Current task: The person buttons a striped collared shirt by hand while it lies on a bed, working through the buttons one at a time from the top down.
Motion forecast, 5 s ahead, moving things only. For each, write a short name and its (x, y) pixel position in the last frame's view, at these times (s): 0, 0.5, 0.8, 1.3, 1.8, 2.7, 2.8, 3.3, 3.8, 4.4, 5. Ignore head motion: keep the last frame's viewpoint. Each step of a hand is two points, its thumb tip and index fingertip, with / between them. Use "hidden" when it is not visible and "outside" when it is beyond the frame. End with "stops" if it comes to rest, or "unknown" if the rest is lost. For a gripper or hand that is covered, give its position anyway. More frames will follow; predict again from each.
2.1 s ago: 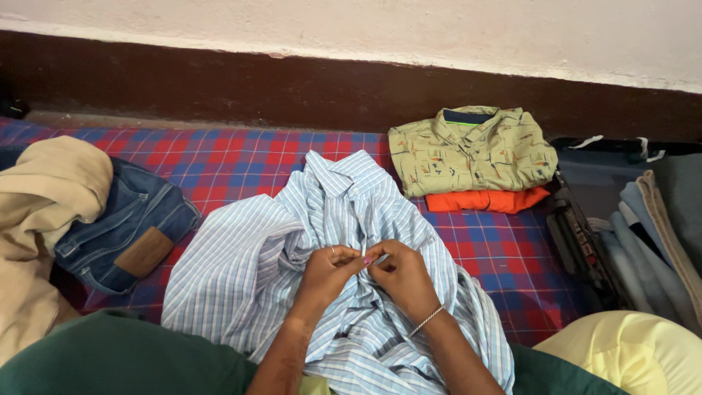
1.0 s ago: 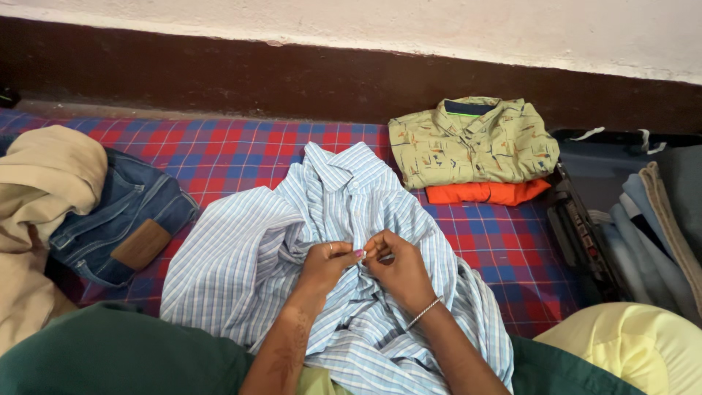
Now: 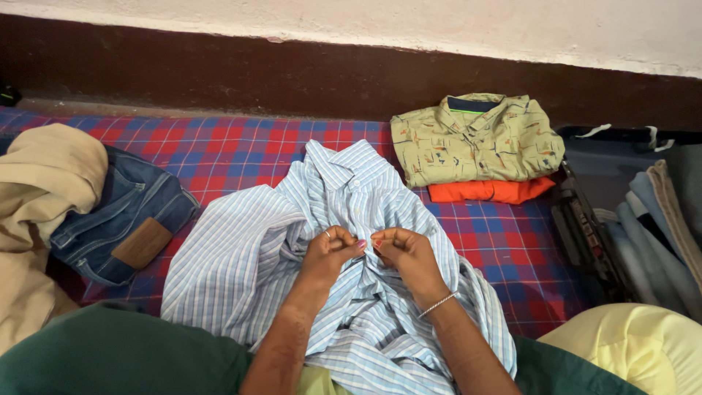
left hand: (362, 247)/(351, 247) (353, 223)/(356, 205) (345, 231)/(353, 211) (358, 252)/(338, 252) (372, 287)/(367, 273) (383, 267)/(374, 267) (385, 266)/(378, 265) (376, 261)/(373, 256) (379, 264)/(375, 258) (382, 265)/(382, 259) (380, 262)/(384, 262)
right hand: (378, 245)/(371, 241) (391, 258)/(397, 235) (387, 242)/(398, 235) (394, 249)/(403, 247) (388, 284)/(390, 276) (405, 257)/(409, 250) (397, 258)/(399, 252) (388, 266)/(388, 262) (390, 265)/(389, 262) (392, 269)/(392, 264) (388, 275)/(390, 263)

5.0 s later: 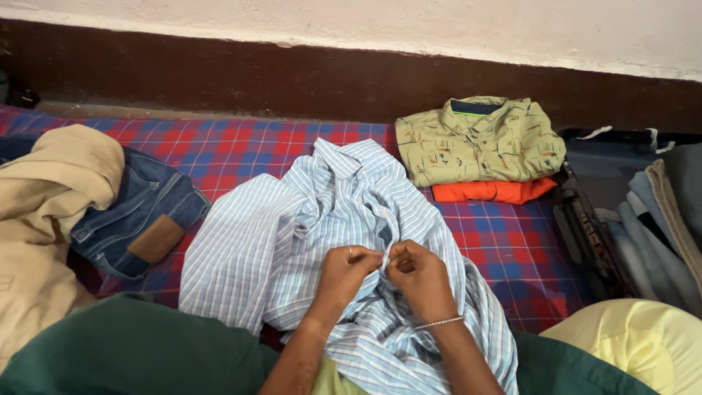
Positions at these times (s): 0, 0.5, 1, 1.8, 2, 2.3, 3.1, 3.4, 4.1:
blue and white striped shirt: (349, 261) (348, 261) (349, 261) (334, 250) (329, 247) (337, 247) stops
left hand: (379, 258)/(383, 257) (378, 255)/(373, 241) (381, 257)/(371, 243) (369, 227)/(354, 193) (347, 218)/(348, 197) (332, 250)/(324, 233) (362, 266)/(360, 265) (349, 250)/(358, 253) (366, 253)/(361, 254)
right hand: (387, 270)/(388, 259) (385, 260)/(385, 248) (398, 259)/(392, 246) (372, 249)/(376, 211) (372, 248)/(373, 209) (390, 248)/(393, 230) (380, 265)/(389, 237) (383, 260)/(383, 249) (382, 263)/(385, 263)

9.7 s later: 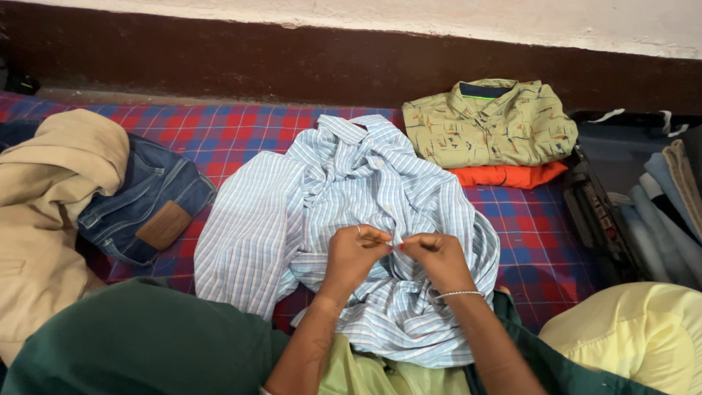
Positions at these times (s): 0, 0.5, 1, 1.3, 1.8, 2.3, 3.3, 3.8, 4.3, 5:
left hand: (390, 247)/(389, 238) (389, 243)/(389, 237) (389, 242)/(392, 236) (392, 245)/(394, 239) (396, 248)/(395, 238) (398, 248)/(392, 232) (383, 240)/(382, 232) (390, 236)/(380, 223) (385, 236)/(373, 218) (392, 238)/(378, 233)
right hand: (404, 247)/(403, 247) (399, 247)/(399, 245) (404, 246)/(407, 245) (403, 246)/(405, 244) (403, 247)/(404, 244) (405, 248)/(405, 240) (399, 245)/(396, 233) (393, 244)/(393, 232) (397, 239)/(395, 231) (407, 241)/(400, 237)

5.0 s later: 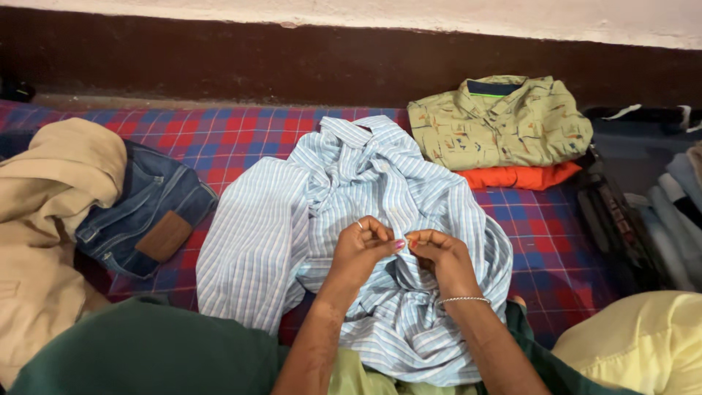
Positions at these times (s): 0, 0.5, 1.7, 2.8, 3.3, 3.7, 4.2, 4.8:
left hand: (399, 245)/(384, 240) (384, 242)/(380, 234) (418, 244)/(405, 239) (410, 265)/(412, 247) (398, 247)/(396, 245) (410, 268)/(409, 253) (399, 257)/(398, 247) (405, 258)/(393, 254)
right hand: (415, 247)/(407, 244) (421, 240)/(412, 229) (457, 239)/(461, 222) (421, 254)/(421, 250) (422, 248)/(412, 252) (417, 252)/(418, 253) (416, 254)/(413, 243) (411, 256)/(411, 243)

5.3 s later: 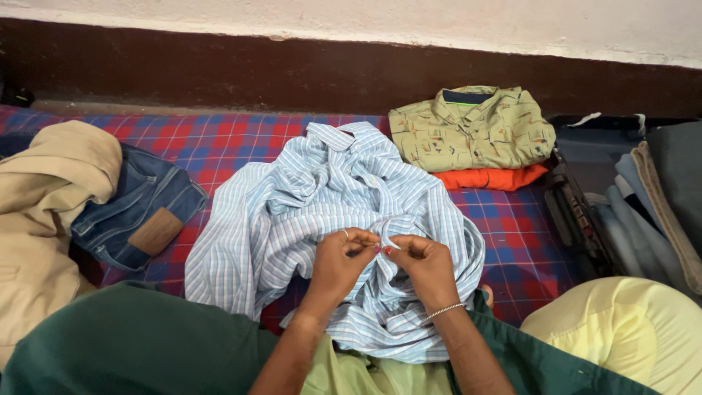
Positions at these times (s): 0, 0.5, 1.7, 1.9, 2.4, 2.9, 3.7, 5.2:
left hand: (378, 248)/(377, 240) (378, 250)/(379, 242) (378, 249)/(378, 244) (377, 250)/(377, 245) (378, 250)/(375, 243) (381, 249)/(376, 244) (364, 268)/(357, 217) (338, 244)/(332, 237)
right hand: (387, 253)/(387, 245) (388, 253)/(387, 246) (386, 257)/(386, 253) (388, 257)/(388, 254) (394, 258)/(390, 253) (385, 258)/(387, 253) (380, 269)/(389, 237) (418, 283)/(413, 252)

